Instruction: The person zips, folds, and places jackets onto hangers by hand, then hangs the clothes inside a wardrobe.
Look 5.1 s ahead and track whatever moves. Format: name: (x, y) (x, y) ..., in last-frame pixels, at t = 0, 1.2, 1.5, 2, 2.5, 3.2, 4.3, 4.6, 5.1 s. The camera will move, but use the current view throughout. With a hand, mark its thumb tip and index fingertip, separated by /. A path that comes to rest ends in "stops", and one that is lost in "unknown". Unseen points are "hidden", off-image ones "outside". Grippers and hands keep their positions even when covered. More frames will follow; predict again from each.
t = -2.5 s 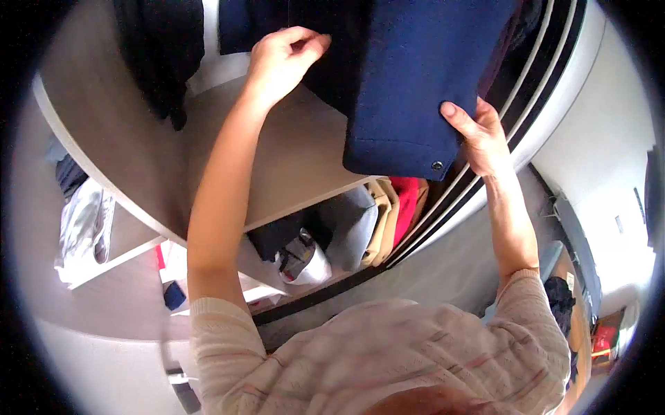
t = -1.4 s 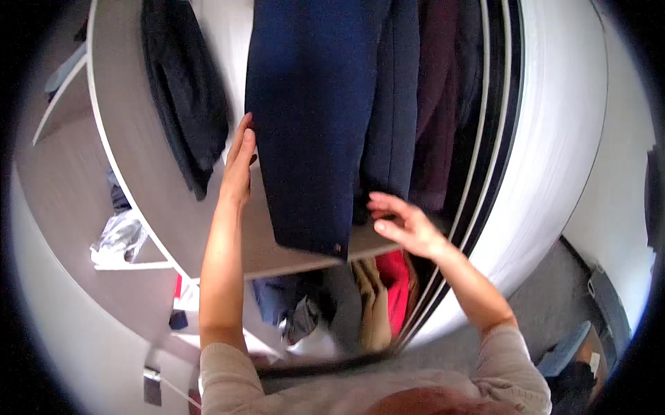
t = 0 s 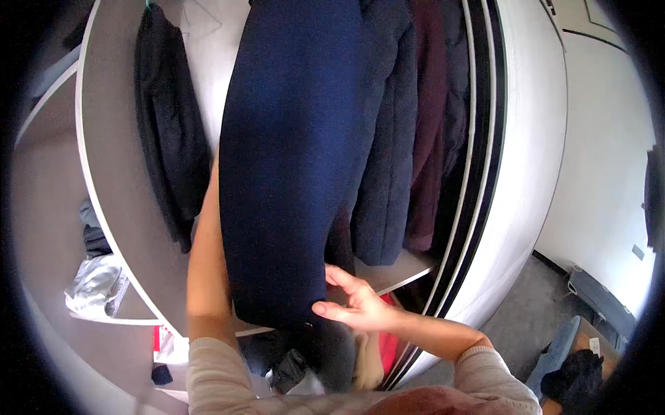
navy blue jacket: (291, 145) (280, 144) (308, 130) (307, 146) (306, 136) (310, 150) (339, 167) (326, 161) (314, 117)
left hand: (224, 127)/(230, 124) (251, 165)/(258, 158) (296, 175)/(292, 165) (321, 216)/(306, 197) (305, 226)/(297, 205) (269, 171)/(256, 156) (284, 151)/(292, 157) (295, 146)/(296, 144) (297, 156)/(305, 153)
right hand: (317, 305)/(307, 269) (275, 247)/(274, 236) (311, 252)/(303, 243) (292, 251)/(274, 229) (319, 235)/(308, 219) (313, 244)/(308, 232) (320, 247)/(320, 239) (317, 245)/(318, 238) (324, 262)/(327, 264)

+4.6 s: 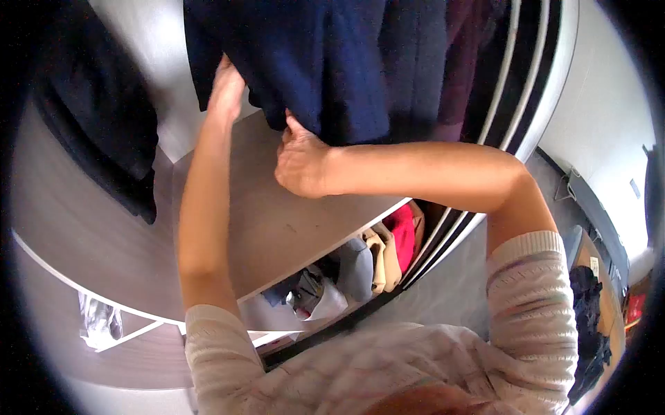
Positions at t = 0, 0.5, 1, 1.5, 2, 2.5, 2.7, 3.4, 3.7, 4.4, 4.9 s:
navy blue jacket: (296, 57) (266, 4) outside outside outside (231, 57) (262, 66) (305, 80) (327, 82) (281, 86) (279, 56)
left hand: (246, 47)/(249, 44) (252, 59)/(266, 53) (243, 113)/(243, 112) (230, 145)/(222, 137) (190, 134)/(221, 116) (191, 137)/(191, 107) (192, 99)/(195, 82) (223, 69)/(232, 69) (282, 79)/(268, 72) (329, 214)/(321, 201) (396, 310)/(390, 304)
right hand: (303, 177)/(302, 165) (316, 198)/(320, 199) (404, 261)/(388, 252) (447, 253)/(431, 241) (337, 215)/(315, 179) (322, 139)/(339, 110) (348, 121)/(339, 99) (347, 127)/(342, 107) (338, 135)/(338, 113) (415, 262)/(410, 246) (521, 368)/(518, 366)

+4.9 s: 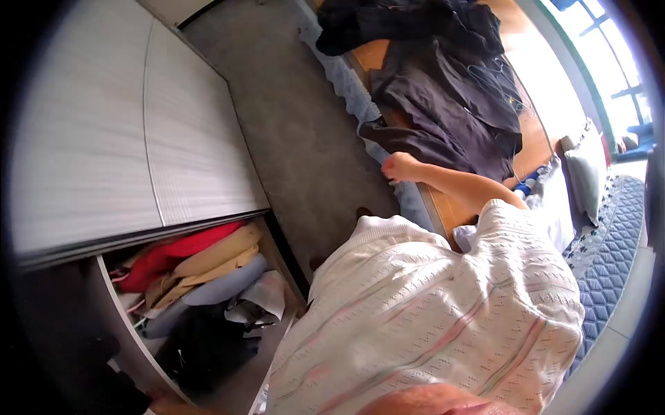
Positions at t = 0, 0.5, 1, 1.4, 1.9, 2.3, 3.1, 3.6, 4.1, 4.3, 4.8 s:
dark brown zip jacket: (447, 109) (447, 109) (447, 109) (452, 125) (482, 105) (499, 73) (502, 49) (502, 36) (498, 48) (487, 50) (453, 40)
gray plastic hanger: (513, 171) (513, 171) (513, 171) (509, 173) (526, 144) (546, 114) (571, 83) (552, 67) (551, 51) (537, 47) outside
left hand: (257, 290)/(253, 290) (260, 241)/(257, 242) (250, 202)/(246, 204) (244, 210)/(239, 213) (244, 175)/(239, 172) (425, 52)/(426, 43) outside (494, 37)/(498, 27) outside outside outside
right hand: (387, 175)/(384, 175) (443, 176)/(441, 179) (485, 186)/(486, 188) (501, 176)/(503, 187) (523, 142)/(519, 143) (541, 103)/(536, 100) (565, 57)/(560, 55) (544, 38)/(538, 33) (558, 33)/(548, 26) (554, 39)/(544, 32) (542, 29)/(534, 21)

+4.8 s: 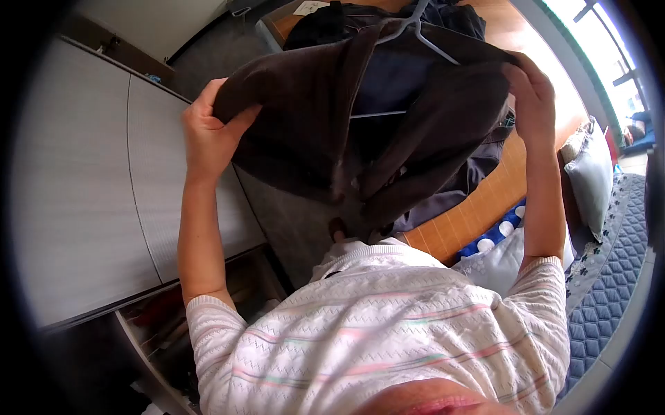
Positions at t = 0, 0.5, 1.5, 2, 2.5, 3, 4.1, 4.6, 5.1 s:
dark brown zip jacket: (364, 119) (322, 107) (414, 119) (415, 155) (409, 154) (410, 148) (412, 145) (418, 149) (416, 150)
gray plastic hanger: (414, 26) (365, 22) (492, 76) (485, 146) (485, 146) (485, 146) (485, 146) (488, 146) (490, 153)
left hand: (260, 103)/(251, 87) (193, 101)/(177, 88) outside (393, 137)/(394, 135) (400, 134)/(402, 134) (403, 137)/(403, 133) (402, 136)/(398, 131) stops
right hand: (504, 65)/(491, 53) (464, 26)/outside (513, 111)/(508, 104) (461, 166)/(460, 164) (405, 139)/(410, 137) (419, 135)/(420, 134) (458, 138)/(460, 138) (491, 144)/(491, 148) (485, 154)/(489, 159)

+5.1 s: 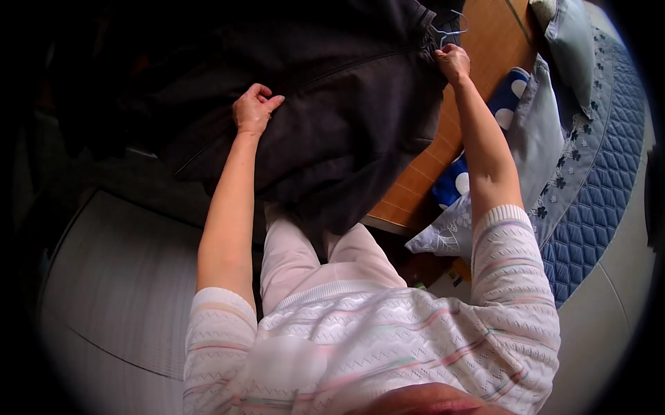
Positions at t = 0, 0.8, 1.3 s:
dark brown zip jacket: (317, 104) outside outside
gray plastic hanger: (441, 39) outside outside
left hand: (281, 100)/(268, 96) outside unknown
right hand: (434, 48)/(441, 52) outside unknown

